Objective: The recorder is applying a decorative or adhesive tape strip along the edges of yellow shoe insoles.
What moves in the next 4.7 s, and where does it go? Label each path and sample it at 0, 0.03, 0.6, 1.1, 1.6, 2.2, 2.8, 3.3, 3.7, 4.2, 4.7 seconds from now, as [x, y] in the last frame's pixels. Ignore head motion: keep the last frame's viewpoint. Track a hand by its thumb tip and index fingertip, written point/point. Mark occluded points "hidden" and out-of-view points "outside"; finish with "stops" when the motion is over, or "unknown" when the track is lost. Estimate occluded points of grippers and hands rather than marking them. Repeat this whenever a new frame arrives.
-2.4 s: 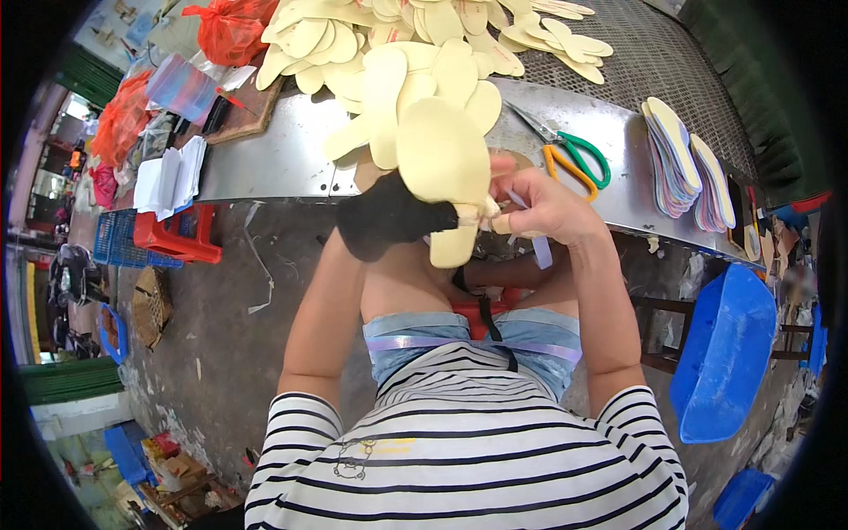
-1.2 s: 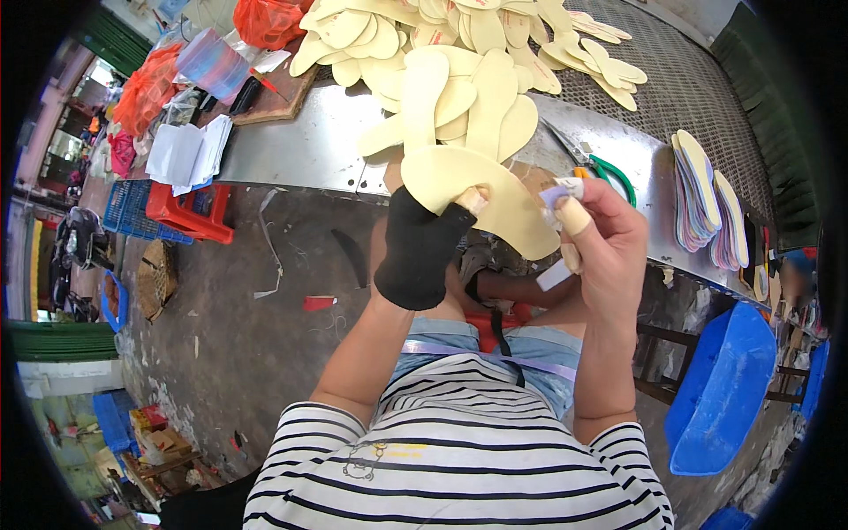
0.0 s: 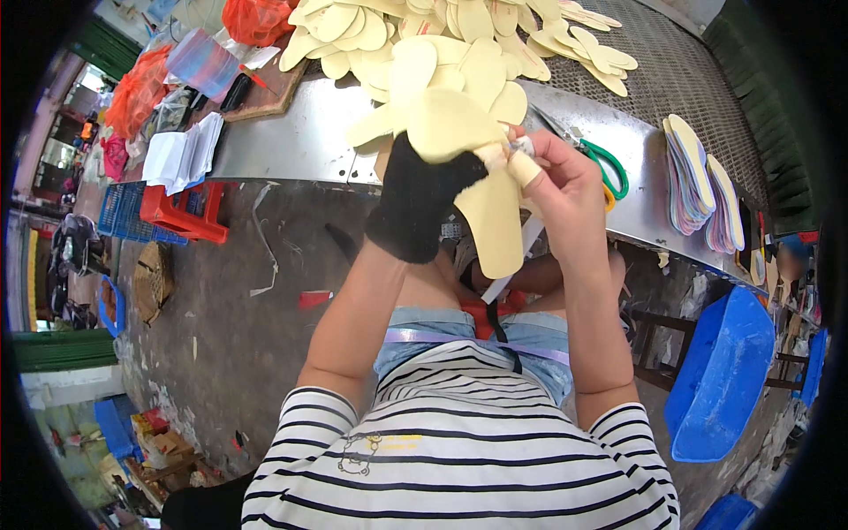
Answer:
yellow shoe insole: [474, 172] [473, 172] [458, 167] [419, 147] [445, 159] [452, 172] [444, 296] [445, 291] [476, 246] [475, 224] [472, 190]
lavender tape strip: [526, 219] [526, 221] [498, 168] [461, 158] [480, 177] [492, 169] [514, 232] [512, 233] [502, 180] [486, 153] [492, 140]
left hand: [498, 154]/[495, 127] [492, 149]/[489, 122] [465, 135]/[464, 104] [435, 128]/[449, 115] [475, 139]/[481, 129] [413, 132]/[352, 75] [498, 269]/[498, 258] [480, 277]/[483, 262] [486, 212]/[495, 186] [505, 192]/[490, 145] [488, 163]/[493, 132]
right hand: [508, 159]/[505, 158] [512, 159]/[508, 159] [512, 195]/[518, 197] [513, 191]/[509, 184] [500, 234]/[497, 232] [526, 218]/[521, 199] [527, 221]/[521, 202] [584, 225]/[587, 214] [530, 241]/[536, 230] [494, 217]/[494, 214] [493, 212]/[496, 210]

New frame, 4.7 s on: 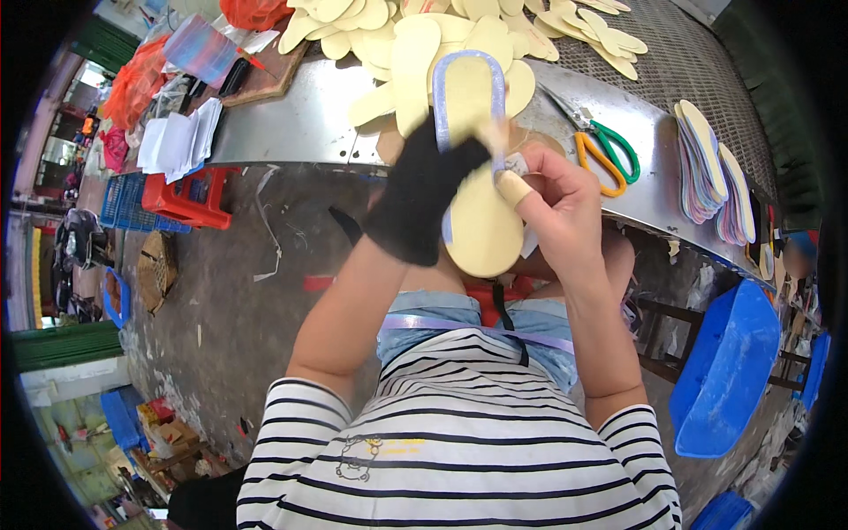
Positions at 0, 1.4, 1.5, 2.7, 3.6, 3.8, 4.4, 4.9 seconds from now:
yellow shoe insole: [477, 166] [435, 208] [435, 208] [435, 181] [443, 172] [446, 166] [434, 152] [437, 148]
lavender tape strip: [498, 113] [452, 194] [452, 194] [455, 175] [468, 167] [473, 166] [470, 157] [474, 151]
green and orange scissors: [596, 142] [589, 141] [590, 141] [610, 174] [618, 151] stops
left hand: [494, 136]/[499, 105] [421, 176]/[439, 170] [420, 175]/[438, 168] [435, 169]/[438, 145] [452, 147]/[454, 131] [457, 149]/[460, 132] [457, 141]/[453, 119] [456, 136]/[451, 114]
right hand: [500, 189]/[503, 187] [608, 157]/[615, 138] [610, 158]/[616, 140] [617, 194]/[634, 178] [530, 203]/[523, 188] [523, 206]/[520, 191] [523, 235]/[529, 210] [548, 211]/[547, 199]

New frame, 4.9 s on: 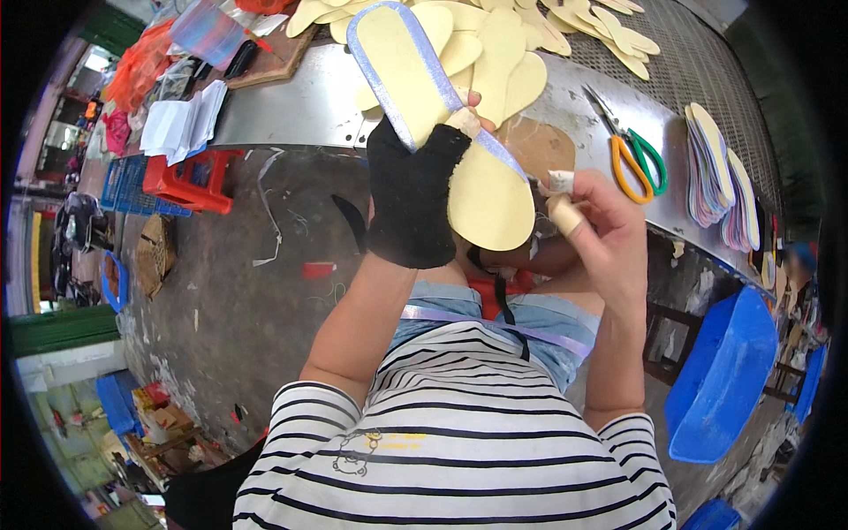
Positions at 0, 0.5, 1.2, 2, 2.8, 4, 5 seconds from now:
yellow shoe insole: [448, 132] [481, 139] [514, 190] [520, 225] [499, 220] [501, 211] [762, 185]
lavender tape strip: [485, 138] [506, 134] [539, 192] [540, 231] [530, 227] [538, 217] [756, 184]
left hand: [468, 121]/[463, 98] [507, 151]/[504, 126] [527, 198]/[526, 185] [532, 153]/[530, 166] [528, 138]/[533, 149] [506, 172]/[513, 176] [515, 195]/[525, 192]
right hand: [557, 203]/[556, 191] [520, 188]/[537, 195] [533, 165]/[542, 174] [554, 148]/[553, 155] [561, 130]/[557, 147] [563, 176]/[563, 158] [752, 206]/[773, 207]

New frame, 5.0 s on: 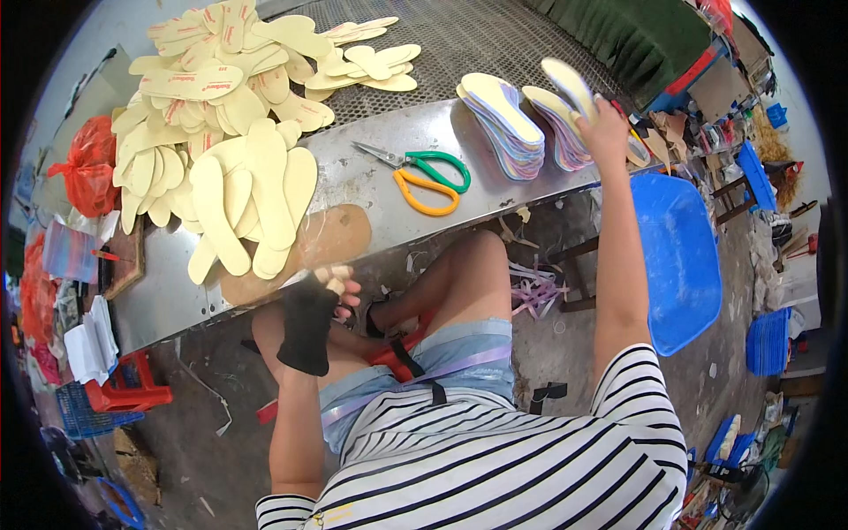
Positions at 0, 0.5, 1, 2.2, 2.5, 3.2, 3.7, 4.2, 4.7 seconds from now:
yellow shoe insole: [570, 89] [536, 91] [520, 106] stops
lavender tape roll: [53, 248] [53, 248] [53, 248] [29, 278] [137, 242] [198, 229] [223, 222] [236, 222] [234, 233]
left hand: [333, 283]/[344, 272] [333, 315]/[343, 307] [217, 340]/[217, 334] unknown
right hand: [571, 115]/[594, 97] [549, 112]/[565, 86] [303, 253]/[291, 242] [300, 249]/[295, 226] [238, 201]/[237, 186] [254, 248]/[252, 230] [260, 224]/[261, 217] [278, 238]/[285, 222] [296, 202]/[291, 197]

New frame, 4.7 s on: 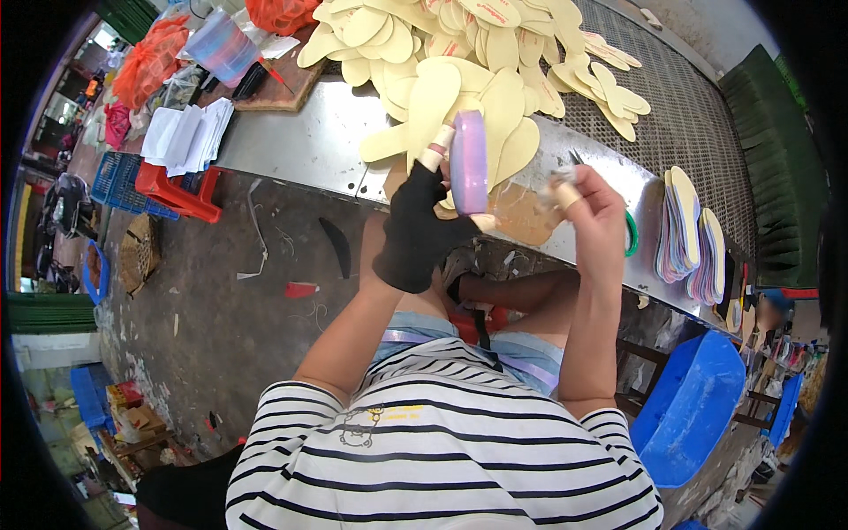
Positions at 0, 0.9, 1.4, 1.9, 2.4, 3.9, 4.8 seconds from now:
lavender tape roll: [469, 163] [473, 166] [479, 179] [444, 162] [521, 217] [247, 124] [224, 26]
left hand: [493, 223]/[444, 130] [489, 217]/[455, 139] [490, 219]/[452, 137] [444, 177]/[440, 158] [497, 263]/[514, 175] [251, 142]/[235, 92] [205, 47]/[213, 29]
right hand: [553, 192]/[549, 184] [513, 209]/[517, 198] [559, 182]/[559, 179] [668, 343]/[668, 327] [617, 272]/[619, 256] [504, 219]/[502, 218] [514, 210]/[513, 209]

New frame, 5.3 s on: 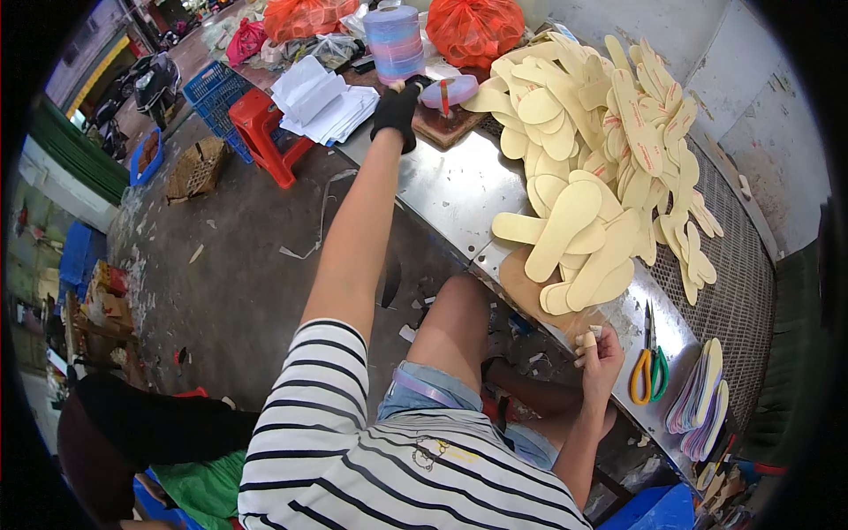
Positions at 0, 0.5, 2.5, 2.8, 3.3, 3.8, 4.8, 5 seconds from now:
green and orange scissors: [649, 363] [649, 363] [649, 363] [649, 363] [649, 363] [649, 363] [648, 359] [604, 425]
lavender tape roll: [448, 91] [457, 99] [447, 131] stops
left hand: [415, 85]/[413, 86] [441, 115]/[443, 89] [439, 399]/[446, 390] [334, 338]/[345, 313] [478, 363]/[487, 355] [525, 389]/[533, 380] [559, 381]/[564, 374] [535, 379]/[538, 375]
right hand: [589, 336]/[588, 336] [590, 340]/[591, 338] [485, 300]/[466, 302] [497, 367]/[483, 364] outside [627, 460]/[629, 458] [650, 376]/[664, 367] [598, 425]/[606, 418]

